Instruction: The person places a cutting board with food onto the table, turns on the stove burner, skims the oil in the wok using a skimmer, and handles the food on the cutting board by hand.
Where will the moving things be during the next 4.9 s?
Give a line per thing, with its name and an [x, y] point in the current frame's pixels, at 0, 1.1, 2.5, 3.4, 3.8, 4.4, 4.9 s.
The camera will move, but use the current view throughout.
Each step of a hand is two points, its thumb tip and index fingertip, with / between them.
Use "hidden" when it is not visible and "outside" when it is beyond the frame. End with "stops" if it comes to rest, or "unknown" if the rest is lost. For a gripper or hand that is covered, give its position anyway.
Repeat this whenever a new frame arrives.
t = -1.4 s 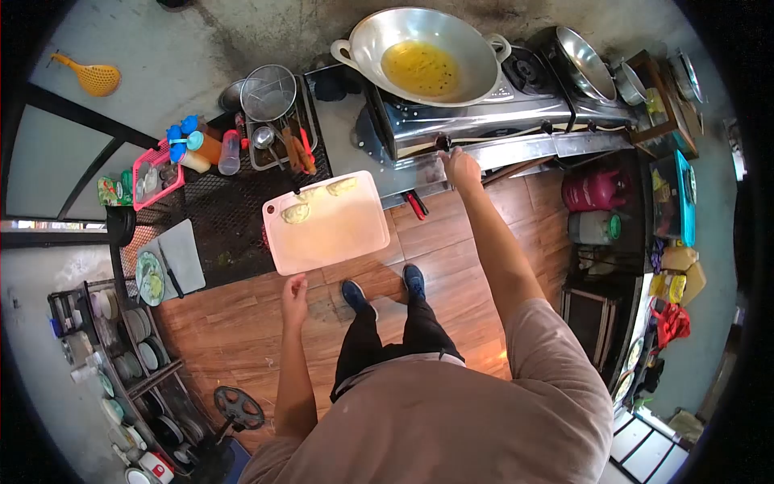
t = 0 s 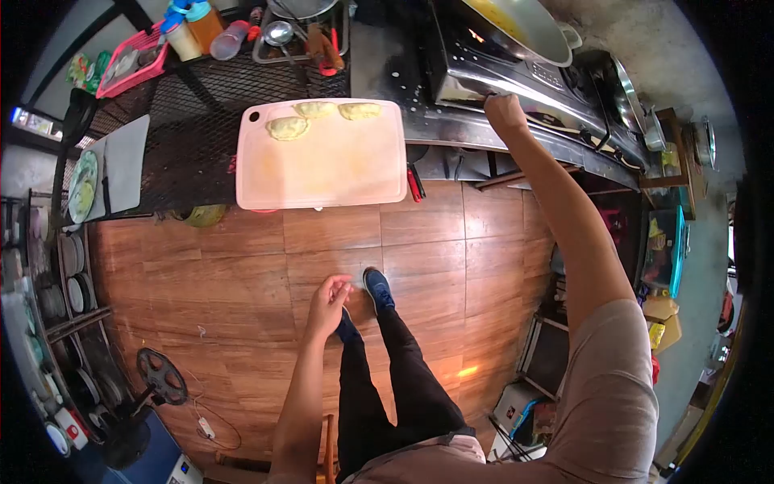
small metal mesh skimmer: [279, 35] [279, 35] [283, 29] [283, 21] [283, 14] [282, 33] [280, 32]
large mesh strainer with wooden handle: [300, 5] [300, 5] outside outside outside stops
left hand: [348, 285]/[350, 280] [231, 172]/[264, 170] [336, 30]/[327, 35] [348, 13]/[339, 24] [337, 21]/[332, 35] [313, 34]/[304, 50] [307, 42]/[301, 53]
right hand: [493, 107]/[491, 99] [360, 95]/[367, 91] outside outside outside outside outside/[321, 1]

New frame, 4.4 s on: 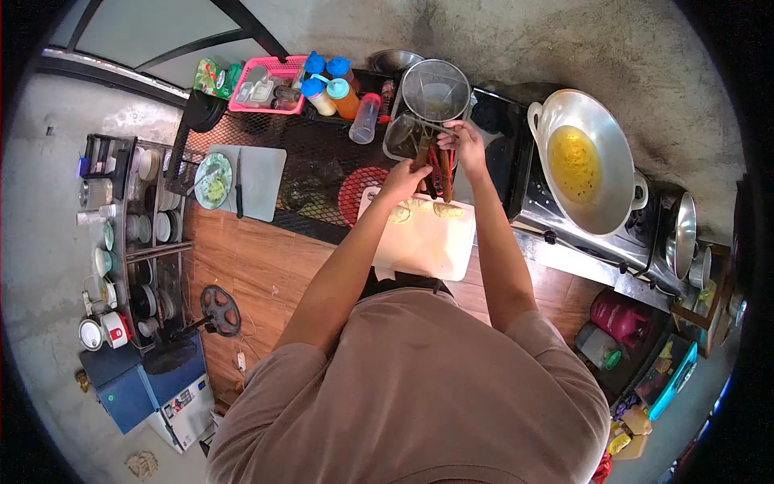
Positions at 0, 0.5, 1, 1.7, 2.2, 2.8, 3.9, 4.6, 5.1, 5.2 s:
small metal mesh skimmer: [409, 125] [406, 126] [405, 127] [408, 127] [406, 126] [429, 110] [398, 103] [406, 137] [630, 186] [642, 191]
left hand: [431, 169]/[423, 173] [426, 172]/[420, 174] [422, 177]/[417, 176] [419, 178]/[415, 181] [420, 180]/[418, 184] [411, 190]/[409, 188] [326, 203]/[336, 202] [353, 203]/[365, 204] [438, 214]/[446, 208] [447, 212]/[455, 205]
right hand: [456, 127]/[445, 126] [446, 140]/[443, 137] [448, 144]/[445, 140] [449, 151]/[447, 146] [445, 149]/[442, 145] [466, 145]/[465, 127] [425, 119]/[436, 114] [475, 144]/[471, 148] [656, 200]/[650, 199] [656, 186]/[655, 186]

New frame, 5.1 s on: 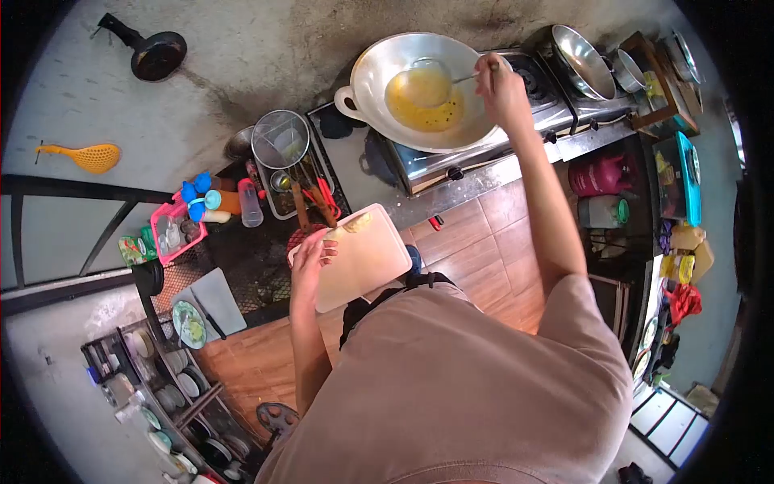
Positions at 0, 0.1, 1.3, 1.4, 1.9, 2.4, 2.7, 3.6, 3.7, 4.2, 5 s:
small metal mesh skimmer: [427, 83] [459, 72] [400, 91] [399, 86] [447, 79] [437, 108] [405, 106] [464, 68] [475, 73] [426, 103] [411, 69]
left hand: [319, 242]/[327, 232] [325, 235]/[331, 224] [325, 220]/[330, 208] [326, 219]/[333, 208] [330, 223]/[335, 211] [330, 230]/[335, 218] [331, 232]/[337, 220] [336, 225]/[343, 214] [335, 225]/[342, 214] [337, 229]/[342, 218] [342, 230]/[348, 219]
right hand: [484, 63]/[482, 67] [485, 51]/[488, 51] [454, 62]/[448, 70] [459, 58]/[453, 65] [483, 42]/[482, 48] [466, 78]/[466, 78] [453, 75]/[451, 83] [496, 32]/[497, 34] [495, 39]/[497, 39] [459, 79]/[459, 78] [480, 37]/[472, 44]

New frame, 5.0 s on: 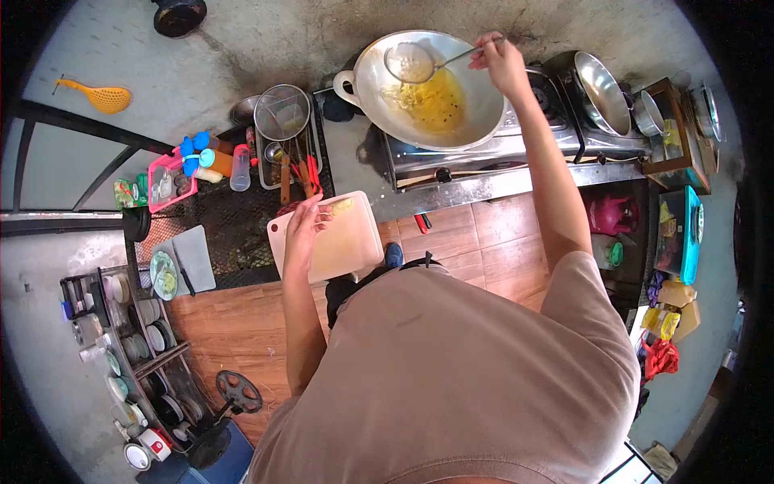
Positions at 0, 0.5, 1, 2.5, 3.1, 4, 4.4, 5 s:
small metal mesh skimmer: [410, 62] [472, 74] [436, 89] [474, 74] [426, 92] [432, 43] [475, 78] [403, 89]
right hand: [485, 40]/[477, 46] [489, 45]/[493, 44] [448, 66]/[452, 64] [484, 50]/[488, 49] [454, 64]/[460, 68] [497, 24]/[491, 29] [484, 51]/[488, 52] [450, 65]/[449, 70]

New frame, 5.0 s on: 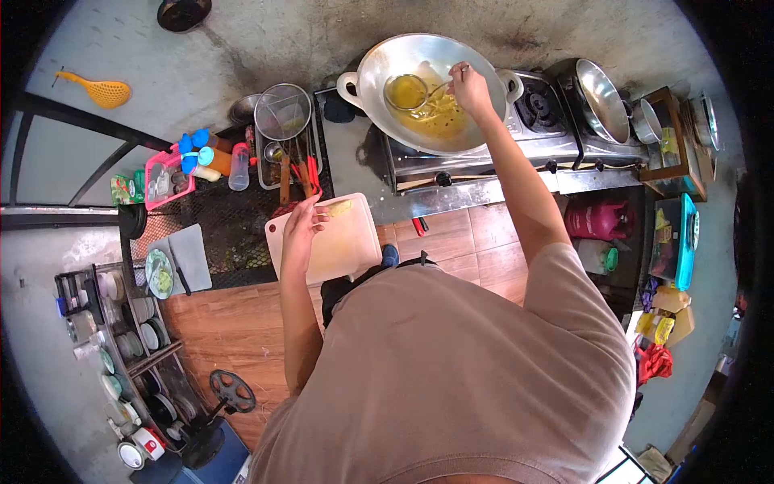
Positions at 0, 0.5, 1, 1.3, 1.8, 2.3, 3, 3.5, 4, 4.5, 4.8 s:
small metal mesh skimmer: [406, 92] [404, 62] [469, 83] [467, 96] [411, 100] [405, 69] [462, 81] [424, 101] [403, 96] [453, 29] [440, 104]
right hand: [455, 70]/[453, 75] [474, 41]/[466, 49] [503, 49]/[503, 54] [484, 69]/[487, 66] [458, 78]/[457, 83] [477, 49]/[468, 57] [480, 62]/[482, 59] [465, 77]/[465, 79] [470, 74]/[464, 80] [539, 22]/[533, 25] [499, 101]/[493, 107]

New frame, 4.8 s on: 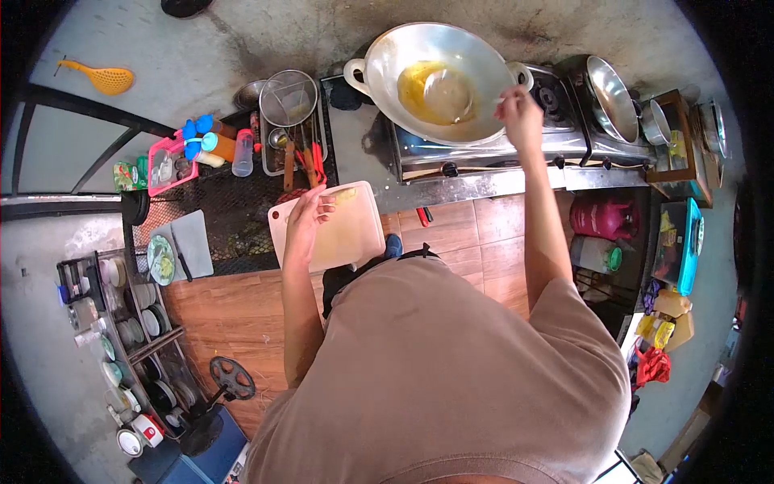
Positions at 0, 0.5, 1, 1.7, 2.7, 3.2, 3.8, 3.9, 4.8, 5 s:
small metal mesh skimmer: [449, 93] [437, 109] [397, 93] [243, 143] [241, 147] [242, 158] [242, 159] [243, 159] [244, 159] [233, 155]
left hand: [314, 197]/[324, 188] [314, 202]/[325, 193] [281, 217]/[292, 208] [198, 243]/[210, 236] [196, 239]/[208, 233] [200, 238]/[212, 232] [203, 240]/[216, 235] [204, 240]/[216, 234] stops
right hand: [509, 93]/[503, 98] [489, 109]/[486, 114] [473, 119]/[461, 123] [253, 182]/[251, 172] [249, 201]/[247, 191] [248, 224]/[250, 214] [249, 220]/[249, 209] [250, 219]/[249, 208] [250, 218]/[251, 207] [243, 190]/[250, 186]

